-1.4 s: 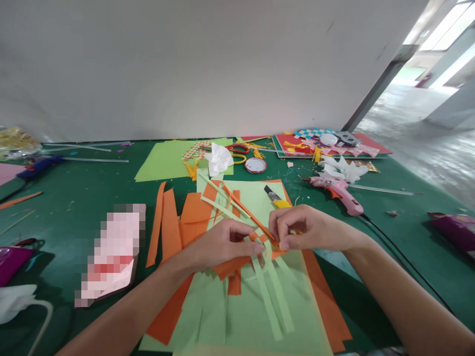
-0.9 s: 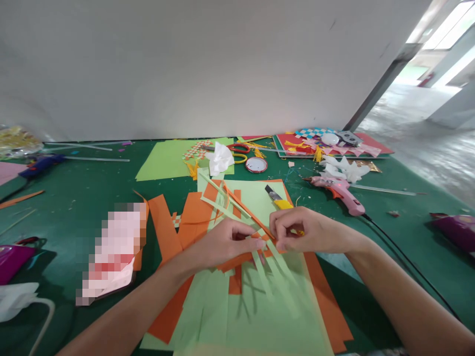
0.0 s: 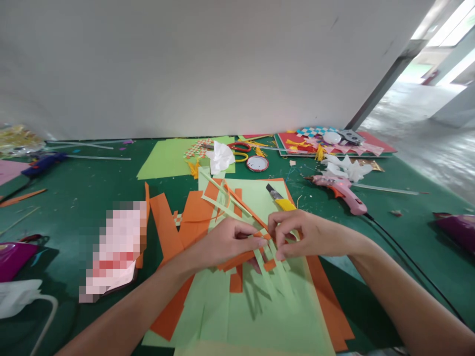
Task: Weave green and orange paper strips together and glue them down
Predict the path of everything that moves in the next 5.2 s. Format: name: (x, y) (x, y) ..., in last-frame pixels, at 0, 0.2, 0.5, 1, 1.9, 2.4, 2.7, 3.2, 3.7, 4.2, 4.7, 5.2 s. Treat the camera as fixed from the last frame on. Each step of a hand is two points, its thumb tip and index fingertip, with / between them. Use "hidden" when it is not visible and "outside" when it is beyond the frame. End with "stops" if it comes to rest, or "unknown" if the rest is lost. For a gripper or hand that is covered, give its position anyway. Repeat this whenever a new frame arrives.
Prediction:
woven green and orange paper strips: (264, 247) (264, 248) (264, 248) (264, 249) (263, 248) (261, 245) (259, 238) (234, 203) (242, 209) (245, 209) (239, 203) (238, 202)
left hand: (273, 247)/(249, 253) (271, 246)/(256, 257) (271, 245)/(259, 257) (273, 246)/(259, 258) (273, 246)/(263, 259) (275, 250)/(262, 261) (273, 254)/(269, 256) (245, 202)/(244, 205) (248, 207)/(244, 218) (250, 207)/(247, 218) (244, 200)/(246, 203) (241, 200)/(244, 202)
right hand: (274, 259)/(284, 260) (275, 258)/(284, 262) (275, 261)/(285, 263) (276, 264)/(288, 264) (266, 255)/(283, 251) (261, 244)/(286, 240) (259, 238)/(284, 240) (293, 225)/(297, 238) (247, 221)/(262, 238) (246, 226)/(257, 240) (239, 240)/(253, 247) (256, 213)/(263, 226)

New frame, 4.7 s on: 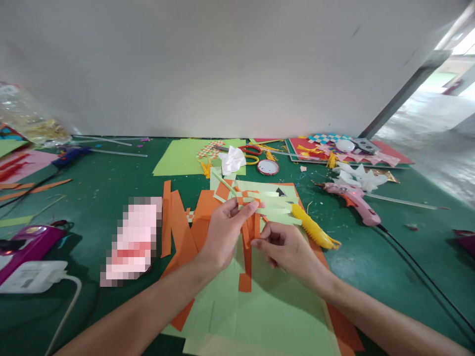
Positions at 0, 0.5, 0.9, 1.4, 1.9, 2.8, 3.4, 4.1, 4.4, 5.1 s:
woven green and orange paper strips: (253, 204) (252, 202) (255, 203) (257, 207) (264, 214) (262, 214) (262, 214) (255, 202) (257, 204) (261, 206)
left hand: (259, 201)/(260, 204) (257, 200)/(258, 203) (265, 208)/(262, 212) (266, 210)/(262, 216) (270, 215)/(247, 229) (268, 210)/(262, 228) (269, 210)/(265, 225) (265, 205)/(262, 219) (270, 210)/(262, 216) (271, 214)/(263, 220)
right hand: (251, 239)/(265, 248) (270, 214)/(275, 228) (280, 207)/(280, 209) (300, 202)/(283, 199) (278, 214)/(274, 215) (279, 213)/(287, 231) (278, 218)/(290, 230) (273, 231)/(268, 196) (278, 224)/(271, 196) (280, 217)/(277, 190)

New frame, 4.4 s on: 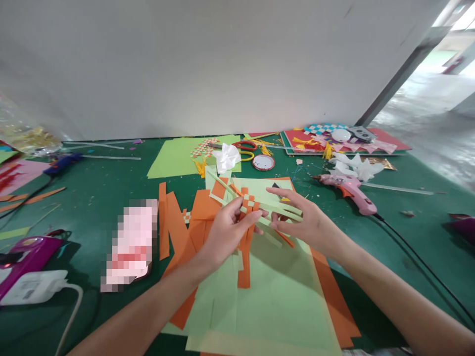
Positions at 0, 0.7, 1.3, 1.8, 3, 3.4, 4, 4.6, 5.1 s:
woven green and orange paper strips: (251, 202) (256, 204) (262, 211) (263, 211) (267, 214) (290, 194) (261, 199) (267, 206) (261, 210)
left hand: (264, 208)/(256, 214) (265, 211)/(258, 218) (273, 220)/(267, 224) (277, 223)/(274, 225) (274, 221)/(272, 237) (252, 202)/(250, 208) (256, 204)/(261, 215) (263, 213)/(266, 226) (262, 210)/(264, 227)
right hand: (273, 221)/(265, 193) (274, 214)/(272, 186) (270, 219)/(266, 194) (271, 215)/(266, 199) (275, 212)/(276, 221) (298, 199)/(294, 201) (293, 198)/(294, 182) (276, 205)/(285, 221) (271, 213)/(284, 229)

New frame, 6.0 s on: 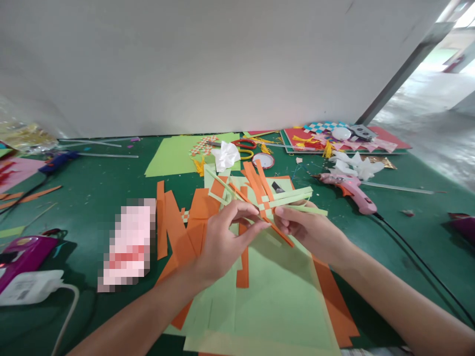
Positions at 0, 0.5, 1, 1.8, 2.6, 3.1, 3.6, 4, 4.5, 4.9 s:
woven green and orange paper strips: (266, 208) (265, 208) (265, 208) (266, 208) (261, 210) (258, 213) (257, 214) (256, 214) (256, 215) (253, 216)
left hand: (265, 223)/(257, 217) (264, 221)/(255, 218) (263, 220)/(254, 218) (258, 215)/(260, 225) (255, 221)/(258, 231) (262, 217)/(264, 219) (262, 218)/(264, 219) (260, 219)/(263, 221) (266, 220)/(264, 221) (265, 221)/(259, 225)
right hand: (273, 210)/(283, 222) (273, 211)/(283, 223) (273, 211)/(280, 224) (274, 211)/(284, 225) (271, 215)/(283, 233) (270, 218)/(278, 233) (268, 221)/(271, 230) (268, 220)/(275, 232) (267, 219)/(278, 235) (264, 224)/(272, 236)

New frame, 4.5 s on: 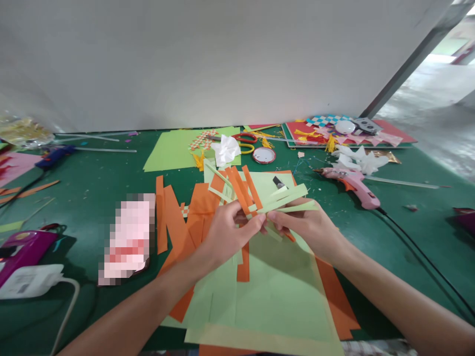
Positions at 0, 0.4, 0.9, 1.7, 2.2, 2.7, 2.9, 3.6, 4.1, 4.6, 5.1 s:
woven green and orange paper strips: (256, 210) (254, 211) (255, 210) (257, 207) (258, 207) (258, 208) (258, 207) (258, 209) (260, 211) (261, 209) (266, 205)
left hand: (267, 215)/(264, 215) (266, 216)/(260, 219) (263, 211)/(262, 219) (263, 207)/(264, 227) (265, 210)/(265, 226) (266, 213)/(265, 225) (264, 210)/(260, 226) (268, 214)/(264, 223) (273, 218)/(267, 224) (271, 218)/(266, 221) (267, 216)/(254, 211)
right hand: (268, 213)/(279, 230) (265, 218)/(273, 230) (266, 217)/(277, 233) (269, 214)/(283, 227) (270, 213)/(286, 230) (270, 214)/(275, 220) (267, 221)/(268, 221) (273, 204)/(282, 217) (269, 211)/(272, 216) (271, 209)/(279, 219) (276, 200)/(279, 214)

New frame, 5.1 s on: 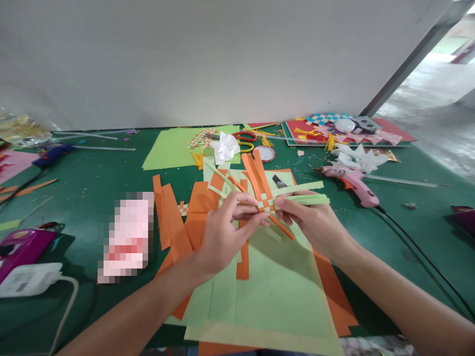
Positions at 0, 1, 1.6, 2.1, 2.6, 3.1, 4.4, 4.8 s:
left hand: (266, 214)/(254, 209) (262, 209)/(254, 206) (258, 205)/(255, 201) (263, 213)/(258, 201) (266, 215)/(263, 203) (263, 216)/(260, 203) (259, 205)/(257, 201) (262, 206)/(255, 194)
right hand: (275, 198)/(279, 212) (273, 200)/(288, 216) (271, 202)/(276, 212) (269, 205)/(277, 217) (277, 200)/(281, 216) (278, 197)/(283, 216) (270, 208)/(270, 209) (270, 207)/(289, 222)

